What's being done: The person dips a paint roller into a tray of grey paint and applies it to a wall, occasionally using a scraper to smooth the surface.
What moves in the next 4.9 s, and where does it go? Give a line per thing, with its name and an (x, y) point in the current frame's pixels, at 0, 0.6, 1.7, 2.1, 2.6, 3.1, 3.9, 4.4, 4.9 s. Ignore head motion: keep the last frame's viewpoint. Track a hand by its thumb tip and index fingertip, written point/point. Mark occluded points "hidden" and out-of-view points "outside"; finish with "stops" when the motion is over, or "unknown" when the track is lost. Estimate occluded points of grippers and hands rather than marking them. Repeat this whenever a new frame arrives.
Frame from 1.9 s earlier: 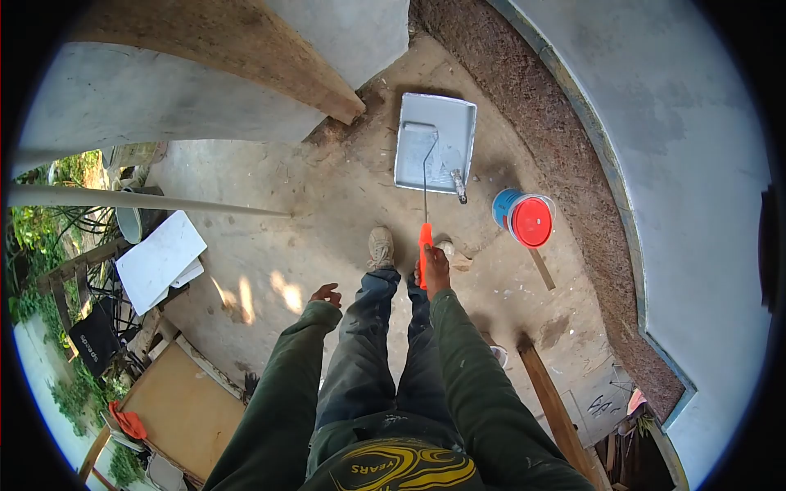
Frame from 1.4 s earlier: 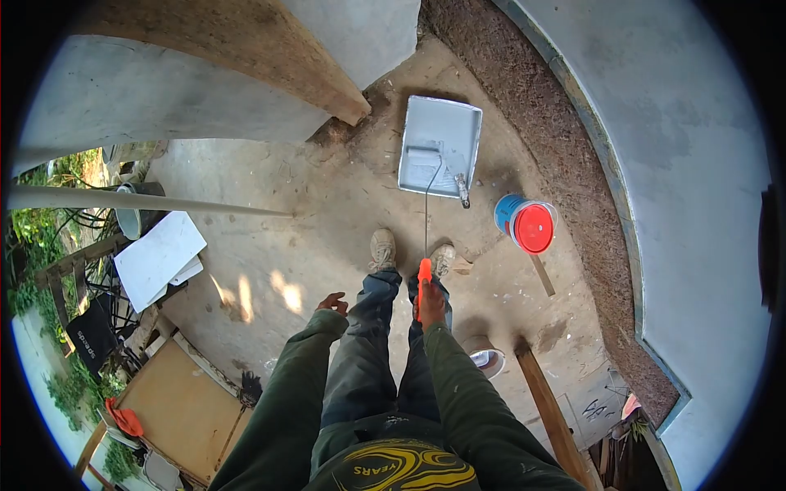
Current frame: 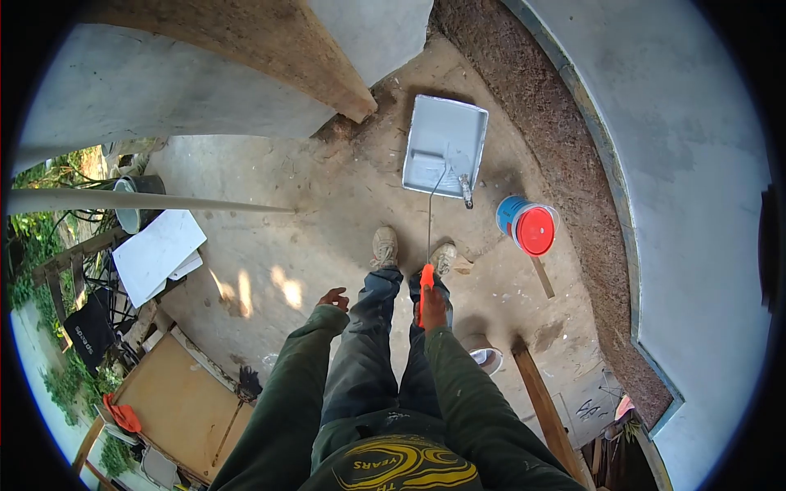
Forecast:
paint roller with orange handle: (430, 237) (432, 232) (522, 257) hidden hidden hidden hidden hidden hidden
left hand: (345, 298)/(344, 289) (336, 295)/(336, 285) (305, 275)/(305, 262) (382, 215)/(387, 200) unknown
right hand: (427, 283)/(420, 294) (431, 274)/(426, 287) (507, 369)/(516, 356) outside/(589, 488) unknown

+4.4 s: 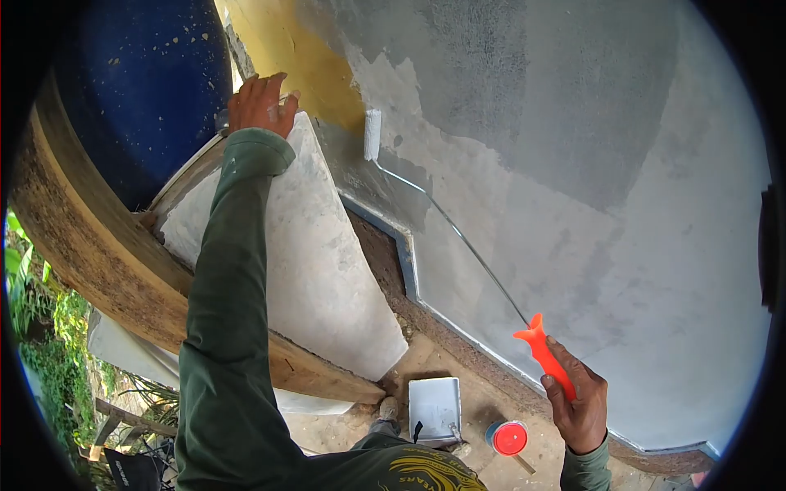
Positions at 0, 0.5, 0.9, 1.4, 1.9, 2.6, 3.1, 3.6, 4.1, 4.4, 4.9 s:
paint roller with orange handle: (478, 257) (454, 230) (488, 258) (440, 224) (440, 221) (431, 214) (405, 188) (382, 165) (359, 144) (342, 137) (323, 128)
right hand: (548, 377)/(555, 339) (523, 336)/(525, 301) (566, 393)/(573, 358) (507, 327)/(509, 287) (495, 315)/(496, 277) (484, 308)/(484, 269) (447, 263)/(446, 229) (415, 233)/(415, 201) (389, 203)/(382, 175) (364, 185)/(362, 162) (345, 170)/(341, 150)

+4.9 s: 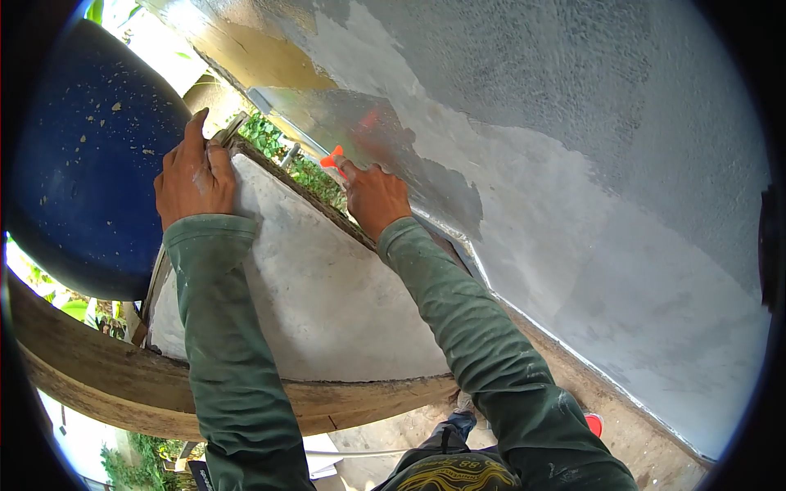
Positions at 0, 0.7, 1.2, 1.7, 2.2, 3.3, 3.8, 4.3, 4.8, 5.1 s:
paint roller with orange handle: (308, 139) (341, 160) (312, 144) (340, 160) (398, 203) (547, 339) (569, 375) (577, 367) (517, 325) (482, 297)
right hand: (354, 186)/(342, 159) (402, 228)/(385, 191) (354, 190)/(343, 166) (405, 229)/(390, 194) (470, 286)/(460, 250) (597, 450)/(611, 424) outside/(620, 484) outside/(623, 488) (574, 470)/(590, 446) (557, 435)/(569, 404)

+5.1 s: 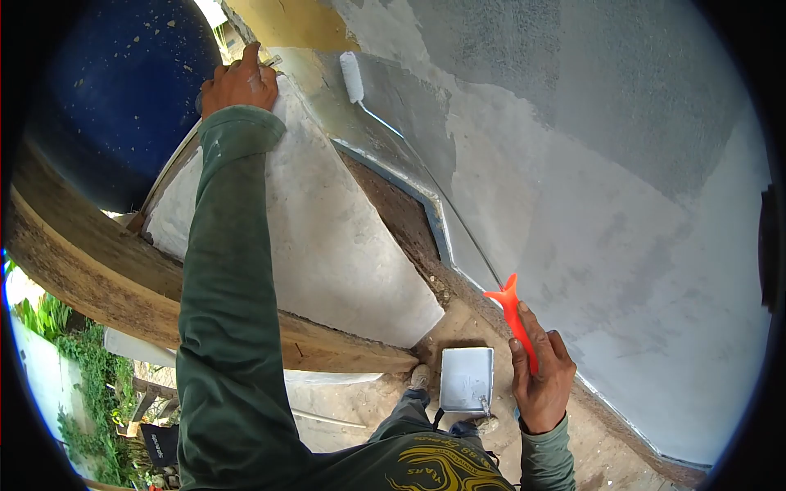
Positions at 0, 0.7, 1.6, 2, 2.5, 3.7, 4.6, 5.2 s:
paint roller with orange handle: (453, 207) (392, 139) (335, 92) (318, 85) (341, 100) (472, 216) (544, 294) (486, 247)
right hand: (520, 346)/(529, 308) (452, 232)/(451, 195) (374, 149)/(369, 124) (349, 135)/(345, 110) (382, 163)/(378, 135) (532, 329)/(539, 296) (600, 444)/(613, 419) (552, 385)/(562, 354)

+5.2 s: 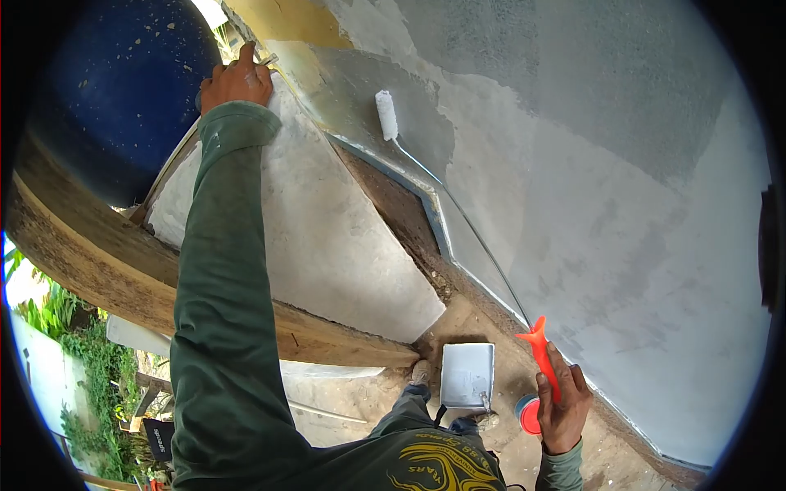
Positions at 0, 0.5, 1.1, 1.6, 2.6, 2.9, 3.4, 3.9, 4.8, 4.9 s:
paint roller with orange handle: (476, 237) (419, 183) (369, 133) (339, 111) (375, 142) (400, 169) (452, 228) (497, 290) (549, 268) (548, 265)
right hand: (545, 377)/(554, 345) (486, 292)/(488, 260) (416, 206)/(416, 177) (378, 168)/(375, 146) (420, 213)/(418, 188) (454, 254)/(455, 226) (510, 334)/(515, 307) (543, 421)/(553, 396) (569, 469)/(591, 448) (569, 467)/(591, 444)

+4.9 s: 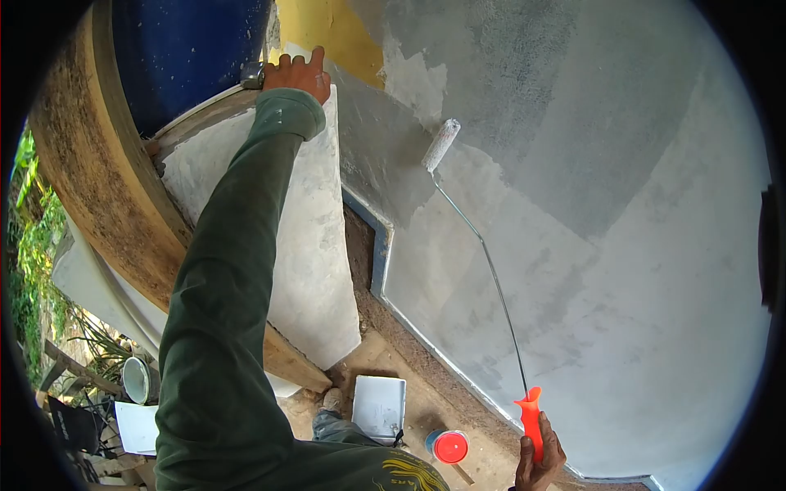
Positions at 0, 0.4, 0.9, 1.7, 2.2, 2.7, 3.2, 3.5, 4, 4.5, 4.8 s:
paint roller with orange handle: (499, 287) (472, 254) (426, 204) (441, 217) (487, 273) (448, 225) (403, 164) (385, 137) (356, 101) (335, 88) (350, 105)
left hand: (317, 73)/(314, 49) (318, 72)/(316, 49) (318, 73)/(316, 48) (318, 72)/(317, 46) (315, 73)/(316, 47) (314, 74)/(316, 48) (317, 73)/(321, 46) stops
right hand: (526, 437)/(541, 417) (513, 395)/(528, 369) (479, 322)/(486, 290) (495, 341)/(502, 311) (537, 414)/(546, 391) (491, 338)/(500, 305) (436, 246)/(441, 220) (410, 208)/(416, 181) (371, 162)/(375, 141) (346, 141)/(350, 120) (365, 166)/(368, 143)

